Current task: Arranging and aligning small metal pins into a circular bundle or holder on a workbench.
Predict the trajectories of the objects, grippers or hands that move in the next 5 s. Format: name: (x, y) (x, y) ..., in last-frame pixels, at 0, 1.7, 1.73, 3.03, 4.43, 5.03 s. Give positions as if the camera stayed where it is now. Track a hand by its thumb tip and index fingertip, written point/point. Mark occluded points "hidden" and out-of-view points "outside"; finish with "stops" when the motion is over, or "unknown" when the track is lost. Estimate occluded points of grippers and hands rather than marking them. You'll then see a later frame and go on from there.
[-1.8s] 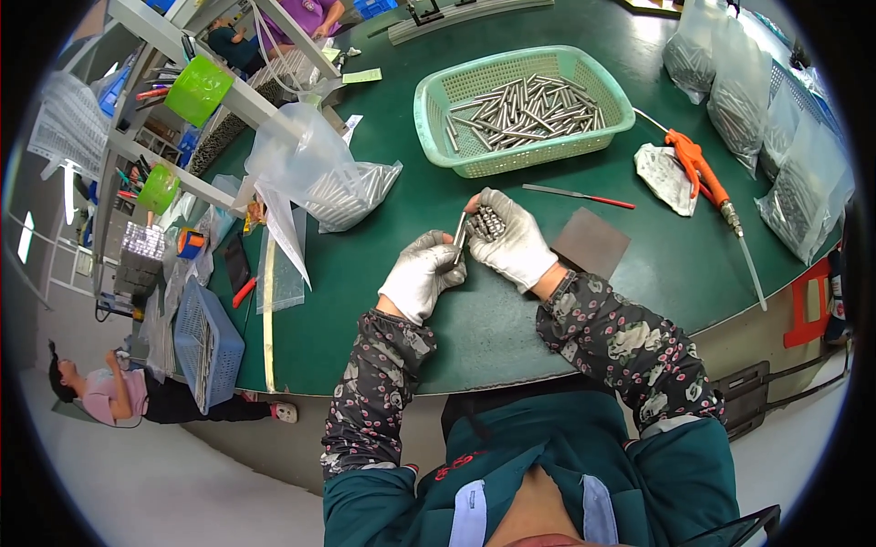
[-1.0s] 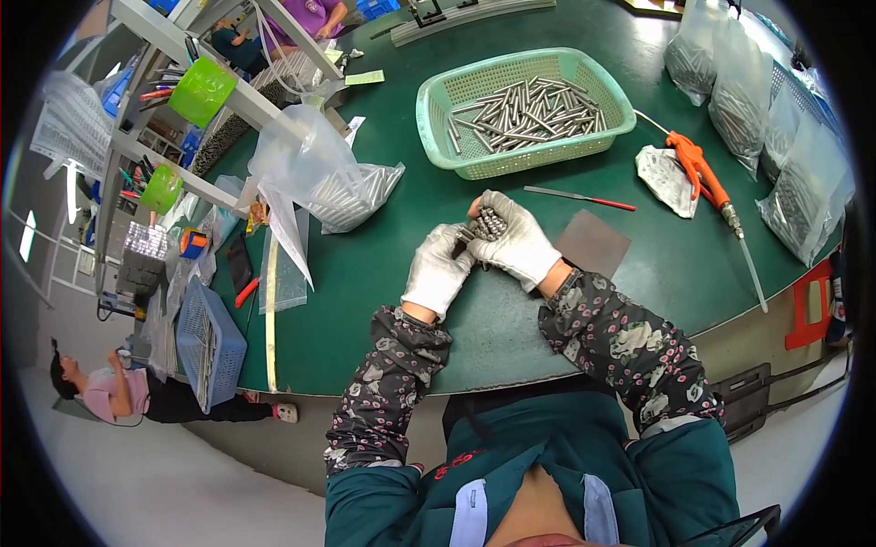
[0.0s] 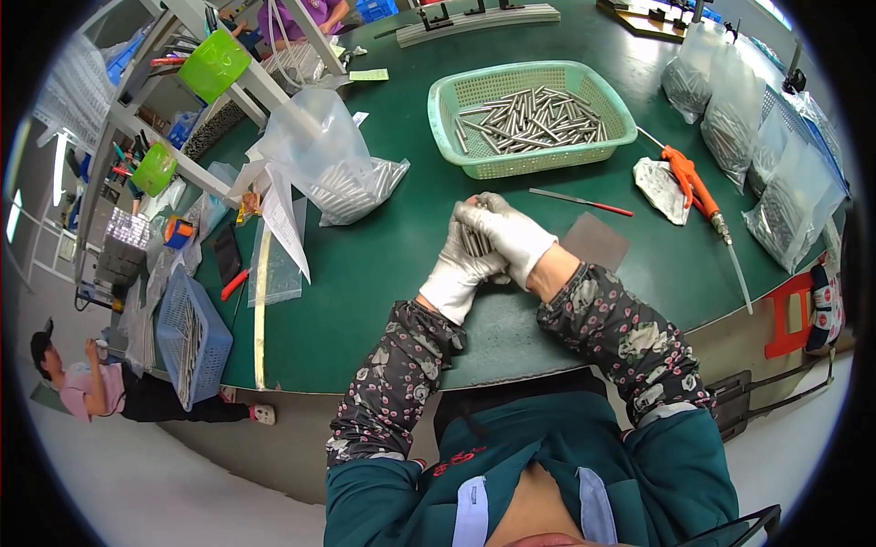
bundle of small metal pins: (476, 241) (450, 232) (449, 233) (455, 254) (454, 240) (448, 243)
left hand: (510, 257)/(482, 202) (462, 229)/(463, 213) (464, 230)/(464, 214) (489, 271)/(490, 222) (487, 254)/(463, 217) (416, 220)/(439, 221)
right hand: (454, 211)/(458, 208) (451, 267)/(453, 215) (450, 270)/(453, 217) (465, 275)/(440, 215) (469, 279)/(462, 194) (457, 264)/(458, 227)

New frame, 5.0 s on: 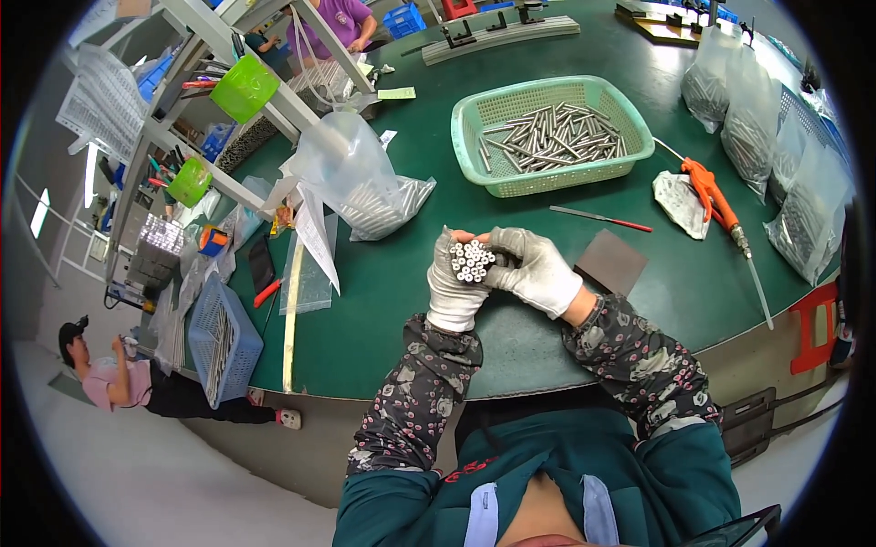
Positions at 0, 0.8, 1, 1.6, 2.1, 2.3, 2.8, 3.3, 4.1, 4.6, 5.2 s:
bundle of small metal pins: (471, 260) (482, 257) (492, 258) (490, 260) (498, 261) (499, 262) (504, 285) (503, 288) (515, 300) stops
gray-brown rectangular block: (610, 264) (610, 264) (610, 264) (532, 230) (529, 227) (569, 231) (574, 237) stops
left hand: (440, 237)/(463, 238) (486, 246)/(482, 239) (510, 268)/(493, 236) (514, 257)/(508, 234) (515, 275)/(504, 238) (518, 279)/(501, 241) (493, 261)/(505, 261) (473, 252)/(495, 264) (527, 301)/(523, 277) (505, 272)/(503, 243) (537, 317)/(496, 242)
right hand: (479, 280)/(480, 244) (530, 258)/(542, 206) (588, 285)/(607, 221) (534, 265)/(529, 222) (528, 257)/(524, 215) (557, 255)/(562, 215) (514, 309)/(520, 279) (511, 312)/(520, 286) (519, 319)/(529, 290) (523, 325)/(529, 289) (539, 308)/(531, 292)

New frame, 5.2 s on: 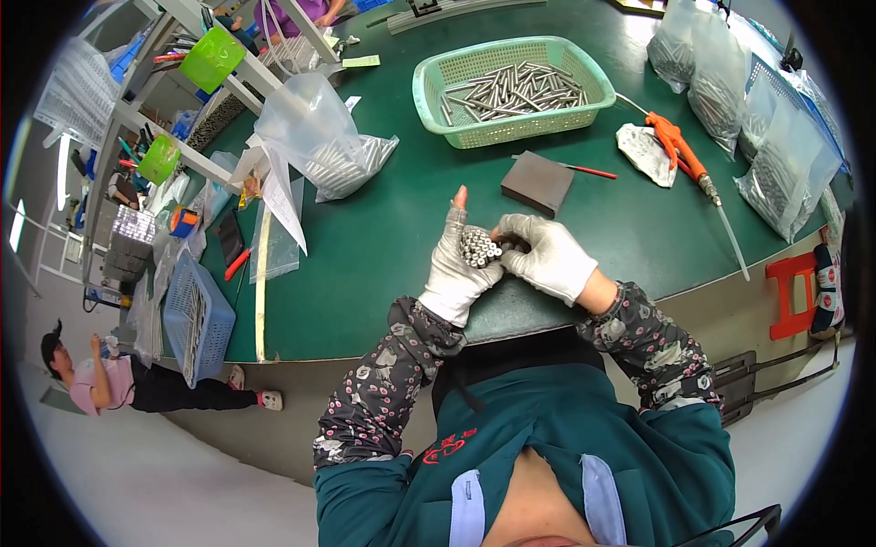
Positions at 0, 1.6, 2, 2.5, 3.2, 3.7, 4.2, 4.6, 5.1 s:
bundle of small metal pins: (479, 248) (481, 246) (483, 244) (469, 257) (467, 259) (464, 319) (481, 381) (481, 377) (495, 374)
gray-brown rectangular block: (537, 183) (533, 184) (548, 197) (566, 207) stops
orange air blow gun: (675, 145) (675, 145) (675, 145) (675, 145) (675, 145) (675, 145) (673, 139) (691, 104) (635, 419)
left hand: (504, 264)/(459, 190) (501, 237)/(488, 202) (503, 259)/(449, 186) (495, 261)/(467, 207) (498, 273)/(482, 238) (509, 334)/(498, 294) (506, 399)/(490, 369) (498, 391)/(487, 368) (504, 388)/(497, 360)
right hand: (506, 254)/(497, 238) (530, 221)/(523, 181) (541, 214)/(545, 176) (441, 284)/(464, 227) (446, 262)/(456, 248) (460, 338)/(470, 307) (678, 145)/(689, 140) (693, 132)/(692, 134) (642, 441)/(620, 413)

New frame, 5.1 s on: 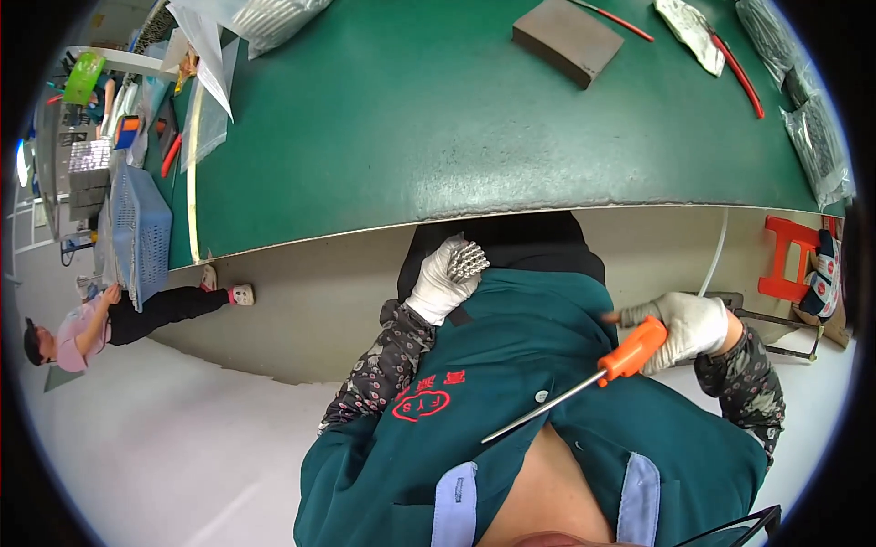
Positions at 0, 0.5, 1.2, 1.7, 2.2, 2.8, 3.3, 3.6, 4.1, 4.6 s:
bundle of small metal pins: (468, 261) (480, 273) (484, 273) (486, 274) (484, 273) (491, 275) (488, 273) (489, 274) (482, 266) (462, 259)
orange air blow gun: (634, 349) (617, 348) (621, 275) (620, 267) (622, 274) (614, 272) (626, 261) (624, 264) (625, 273) (724, 75)
left hand: (478, 279)/(471, 245) (486, 284)/(483, 251) (487, 289)/(489, 253) (489, 291)/(492, 254) (487, 292)/(489, 254) (496, 289)/(496, 253) (490, 287)/(494, 254) (491, 288)/(495, 260) (488, 284)/(492, 258) (467, 275)/(470, 255)
right hand: (639, 381)/(617, 337) (631, 370)/(616, 348) (631, 291)/(647, 275) (631, 292)/(645, 270) (631, 299)/(646, 283) (623, 298)/(640, 279) (631, 288)/(646, 271) (633, 288)/(649, 271) (635, 299)/(650, 283) (720, 114)/(712, 97)

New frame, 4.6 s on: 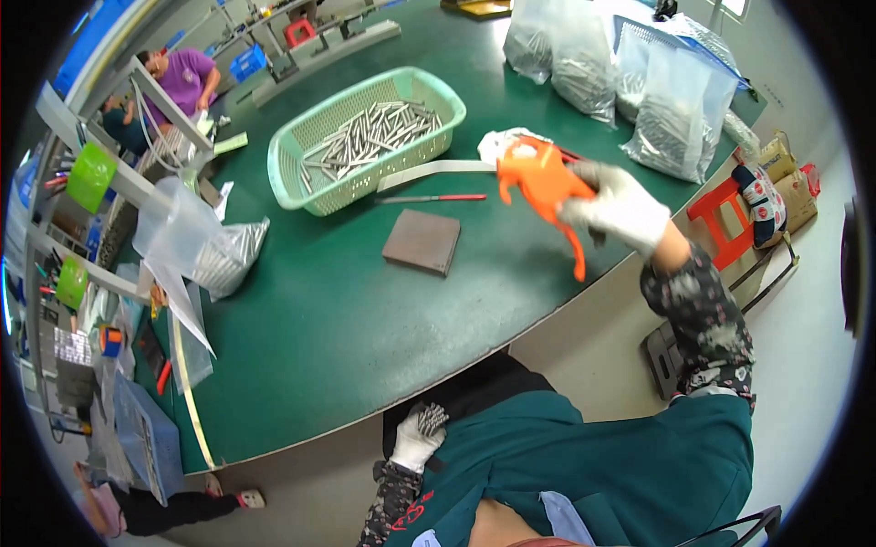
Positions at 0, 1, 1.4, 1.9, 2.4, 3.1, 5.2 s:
bundle of small metal pins: (431, 418) (363, 327) (365, 323) (370, 325) (368, 327) (371, 326) (360, 322)
gray-brown rectangular block: (422, 242) (422, 242) (422, 242) (422, 242) (422, 242) (422, 242) (379, 323)
orange air blow gun: (546, 185) (525, 136) stops
left hand: (441, 429)/(436, 413) (399, 326)/(361, 286) (403, 333)/(367, 297) (406, 336)/(361, 291) (403, 335)/(359, 288) (404, 337)/(357, 284) (381, 317)/(374, 273)
right hand: (559, 215)/(555, 197) (363, 320)/(356, 303) (367, 305)/(362, 299) (378, 306)/(371, 303) (379, 309)/(372, 303) (379, 302)/(374, 302) (414, 322)/(367, 309)

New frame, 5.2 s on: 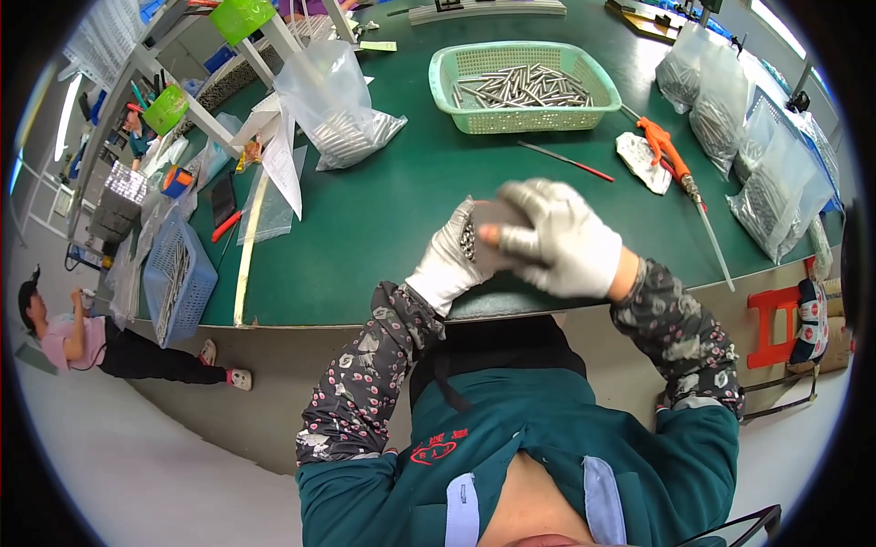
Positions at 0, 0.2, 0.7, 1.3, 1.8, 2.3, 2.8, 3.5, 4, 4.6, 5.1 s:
bundle of small metal pins: (468, 239) (467, 246) (484, 248) (474, 253) (474, 249) (475, 250) (477, 249) (480, 251) (481, 252) (471, 242) (483, 247)
gray-brown rectangular block: (506, 237) (507, 244) (558, 215) (558, 215) (558, 215) (558, 215) (558, 215) (537, 215) (541, 217) (505, 251) (567, 212)
left hand: (494, 241)/(496, 204) (501, 266)/(491, 211) (508, 279)/(498, 206) (497, 289)/(464, 189) (504, 285)/(471, 188) (502, 286)/(475, 188) (499, 277)/(483, 196) (502, 263)/(493, 204) (503, 277)/(487, 198) (497, 276)/(488, 199) (494, 272)/(483, 194)
right hand: (527, 254)/(497, 222) (530, 250)/(501, 213) (511, 268)/(505, 225) (480, 272)/(476, 233) (478, 271)/(478, 232) (494, 260)/(483, 229) (515, 243)/(500, 216) (528, 246)/(531, 192) (532, 241)/(536, 189) (513, 263)/(514, 207) (555, 227)/(568, 184)

